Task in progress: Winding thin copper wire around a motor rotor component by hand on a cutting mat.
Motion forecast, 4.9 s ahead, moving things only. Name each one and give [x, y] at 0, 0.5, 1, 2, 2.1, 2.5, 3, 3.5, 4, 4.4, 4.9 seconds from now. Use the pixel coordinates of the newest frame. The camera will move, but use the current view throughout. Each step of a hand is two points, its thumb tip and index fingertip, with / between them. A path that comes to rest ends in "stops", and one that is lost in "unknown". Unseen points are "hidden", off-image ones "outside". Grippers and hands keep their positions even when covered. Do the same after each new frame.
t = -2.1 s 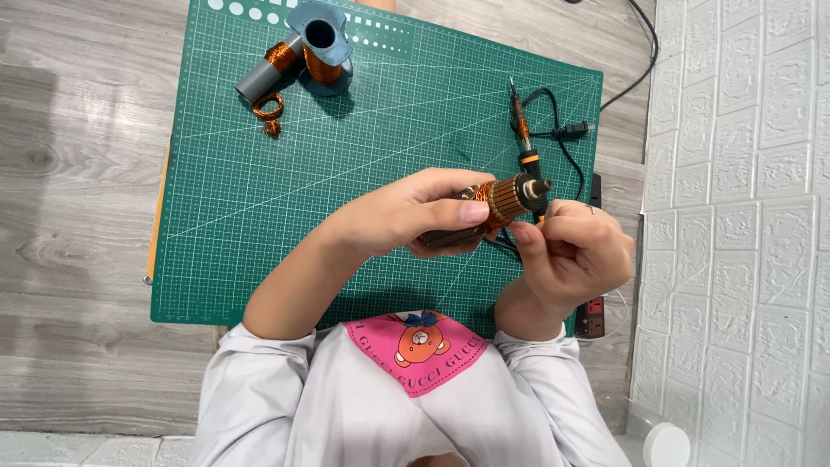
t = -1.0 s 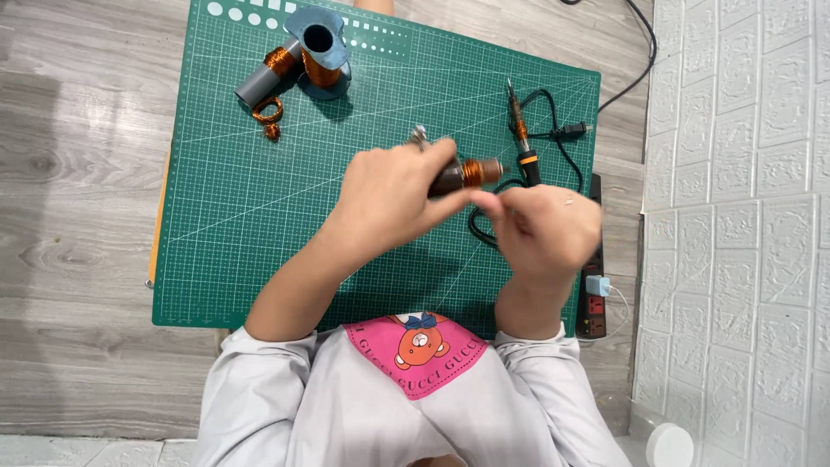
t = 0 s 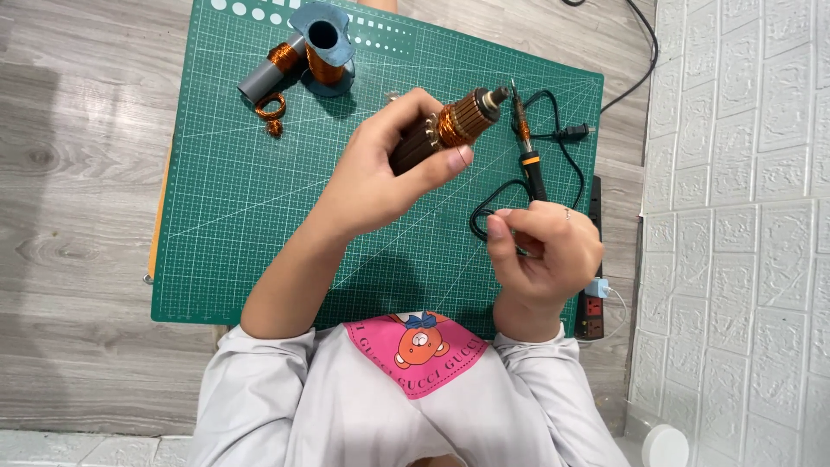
motor rotor with copper winding: [437, 132] [446, 178] [465, 245] [462, 227] [470, 244] [479, 243] [443, 134] [438, 174] [444, 244] [462, 195] [452, 160]
left hand: [462, 160]/[453, 141] [454, 213]/[487, 183] [461, 282]/[465, 258] [486, 270]/[473, 238] [488, 281]/[473, 240] [479, 265]/[470, 222] [475, 155]/[443, 138] [464, 214]/[464, 192] [439, 292]/[463, 265] [452, 213]/[443, 191] [471, 195]/[461, 177]
right hand: [488, 215]/[504, 224] [514, 210]/[520, 221] [517, 198]/[527, 210] [493, 222]/[505, 244] [495, 230]/[504, 237] [497, 193]/[523, 203] [469, 203]/[466, 199] [521, 215]/[516, 208] [518, 209]/[515, 204] [496, 185]/[496, 190] [491, 191]/[491, 187]

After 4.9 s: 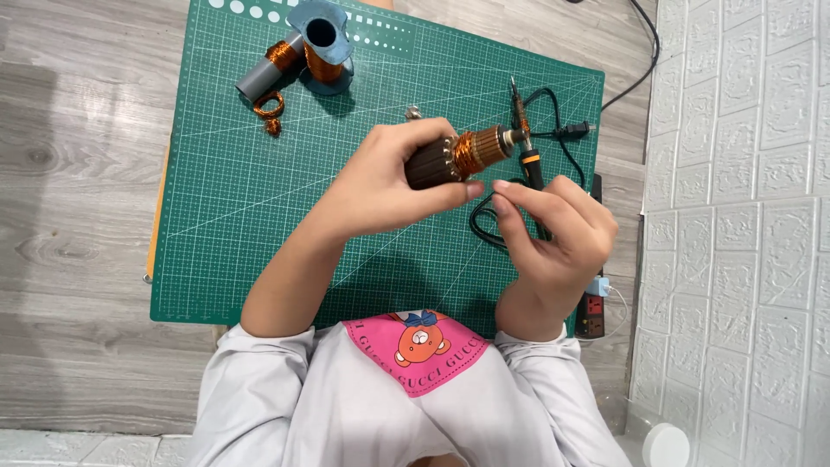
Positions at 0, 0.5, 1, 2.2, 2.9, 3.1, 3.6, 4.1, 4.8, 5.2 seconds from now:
motor rotor with copper winding: [450, 157] [455, 225] [463, 252] [443, 139] [449, 133] [466, 142] [488, 198] [495, 214] [458, 147] [457, 204]
left hand: [469, 192]/[459, 174] [456, 261]/[467, 239] [435, 262]/[446, 239] [480, 176]/[470, 148] [478, 155]/[469, 126] [478, 154]/[471, 130] [506, 168]/[497, 160] [503, 188]/[496, 184] [471, 165]/[462, 129] [486, 237]/[478, 196]
right hand: [490, 188]/[490, 184] [501, 225]/[503, 219] [485, 222]/[487, 227] [485, 199]/[501, 183] [497, 192]/[500, 181] [502, 206]/[497, 195] [516, 194]/[509, 180] [592, 166]/[573, 158] [498, 227]/[501, 211] [514, 243]/[517, 231]

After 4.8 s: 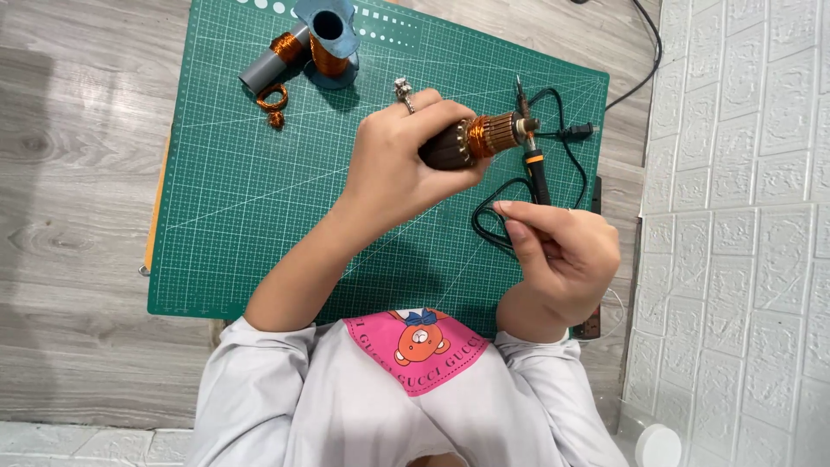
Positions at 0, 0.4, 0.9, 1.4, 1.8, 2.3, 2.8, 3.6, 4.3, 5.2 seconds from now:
motor rotor with copper winding: [467, 143] [467, 199] [482, 240] [491, 254] [491, 239] [517, 217] [490, 174] [494, 190] [491, 220] [504, 264]
left hand: [480, 161]/[472, 124] [495, 233]/[489, 191] [511, 286]/[486, 231] [501, 303]/[489, 250] [507, 279]/[511, 231] [524, 215]/[540, 206] [472, 141]/[505, 137] [496, 234]/[513, 148] [492, 260]/[514, 190] [492, 303]/[535, 227]
right hand: [505, 224]/[509, 208] [521, 240]/[524, 228] [529, 244]/[524, 221] [527, 254]/[524, 234] [526, 241]/[523, 229] [553, 228]/[559, 208] [499, 184]/[521, 169] [516, 202]/[542, 183] [517, 235]/[523, 202] [522, 284]/[542, 252]

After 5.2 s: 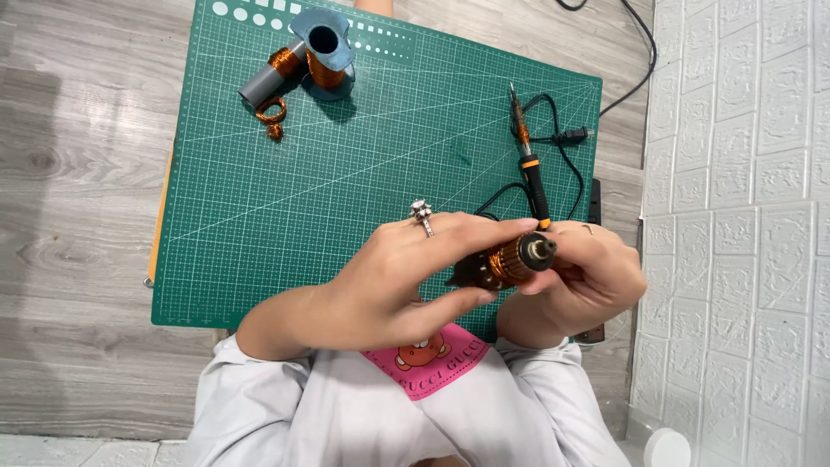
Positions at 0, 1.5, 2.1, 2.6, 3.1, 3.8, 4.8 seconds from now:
motor rotor with copper winding: [494, 266] [476, 230] [498, 253] [523, 245] [497, 226] [476, 244] [508, 218]
left hand: [483, 304]/[521, 229] [473, 265]/[516, 190] [490, 296]/[516, 197] [512, 306]/[558, 207] [487, 255]/[529, 181] [471, 279]/[506, 220] [508, 259]/[550, 183]
right hand: [514, 286]/[533, 254] [504, 239]/[522, 223] [525, 267]/[533, 232] [548, 282]/[571, 240] [500, 257]/[545, 228] [503, 260]/[519, 251] [507, 229]/[548, 205]

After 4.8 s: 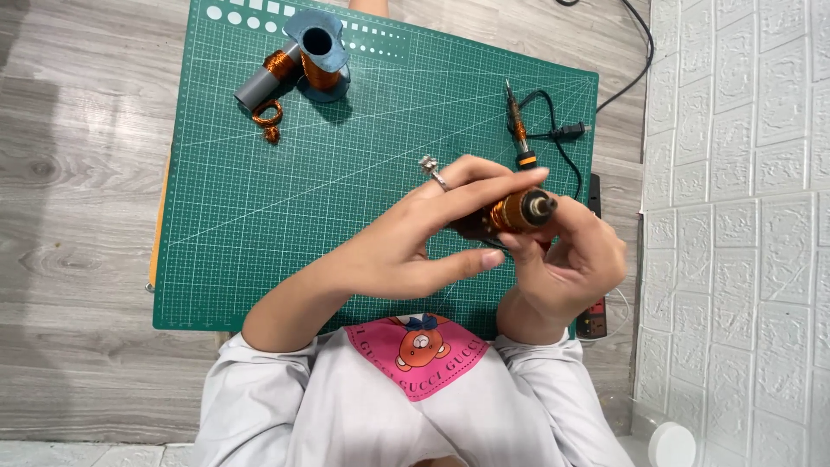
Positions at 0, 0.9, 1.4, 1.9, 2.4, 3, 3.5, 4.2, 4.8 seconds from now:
motor rotor with copper winding: [498, 217] [463, 231] [457, 224] [406, 224] [412, 226] [442, 269] [445, 278] [452, 236] [427, 194]
left hand: [497, 257]/[536, 181] [486, 258]/[512, 198] [479, 249]/[504, 201] [425, 227]/[471, 184] [427, 257]/[475, 200] [464, 315]/[495, 232] [444, 295]/[488, 200] [448, 235]/[449, 207] [454, 217]/[447, 178]
right hand: [499, 228]/[538, 203] [493, 248]/[506, 224] [494, 236]/[508, 233] [521, 216]/[535, 209] [568, 283]/[532, 218] [474, 270]/[492, 256] [466, 223]/[494, 207] [446, 210]/[477, 214] [440, 232]/[465, 235]

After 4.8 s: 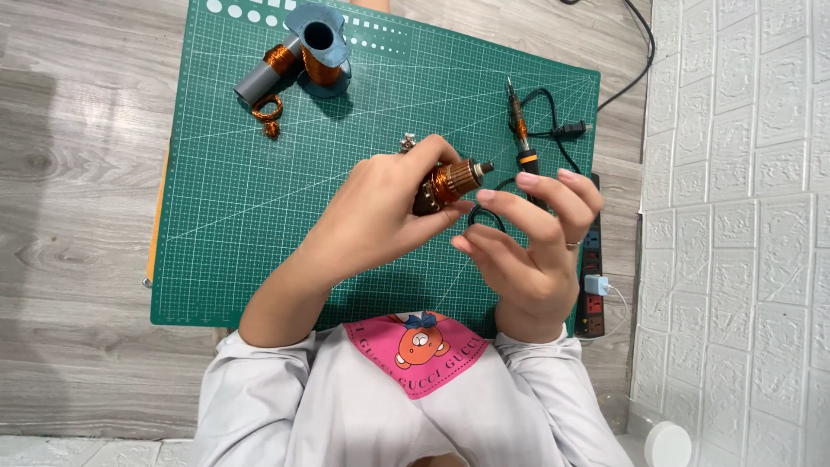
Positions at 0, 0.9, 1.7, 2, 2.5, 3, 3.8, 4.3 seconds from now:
motor rotor with copper winding: [433, 189] [445, 253] [464, 255] [462, 249] [450, 184] [452, 196] [474, 187] [445, 205]
left hand: [459, 213]/[453, 174] [464, 311]/[490, 237] [470, 276]/[479, 242] [458, 261]/[455, 235] [458, 207]/[444, 166] [462, 214]/[464, 181] [483, 205]/[472, 170] [478, 238]/[480, 192]
right hand: [446, 228]/[471, 232] [498, 236]/[523, 240] [472, 212]/[499, 207] [472, 214]/[503, 206] [436, 200]/[463, 198] [459, 232]/[491, 232] [458, 223]/[438, 228] [491, 261]/[472, 256]

